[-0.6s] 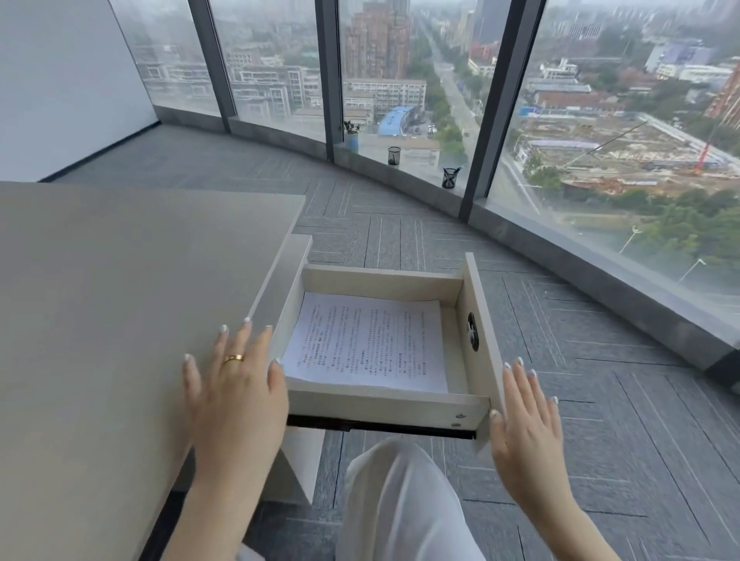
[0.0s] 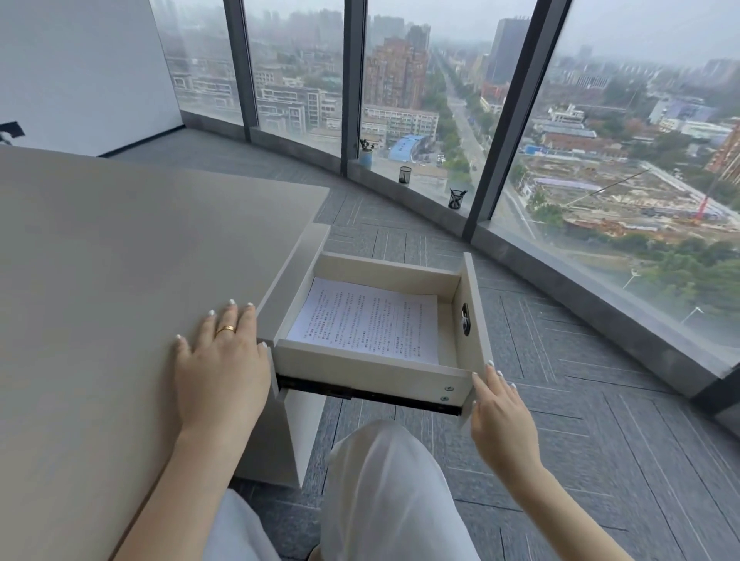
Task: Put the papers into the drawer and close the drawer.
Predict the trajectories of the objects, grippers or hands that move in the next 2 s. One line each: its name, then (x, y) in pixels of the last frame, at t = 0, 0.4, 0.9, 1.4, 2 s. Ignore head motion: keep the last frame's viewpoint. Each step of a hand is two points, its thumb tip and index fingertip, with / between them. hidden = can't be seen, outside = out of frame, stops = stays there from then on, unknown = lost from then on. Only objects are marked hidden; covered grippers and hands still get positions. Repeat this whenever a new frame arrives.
light wooden desk drawer: (384, 330) (359, 323) (331, 312) (315, 298) (305, 300)
left hand: (257, 346)/(244, 308) (258, 364)/(243, 325) (256, 378)/(243, 335) (263, 386)/(244, 337) (250, 377)/(242, 332)
right hand: (488, 419)/(479, 388) (439, 417)/(423, 378) (355, 419)/(340, 380) (288, 408)/(289, 363) (238, 406)/(251, 349)

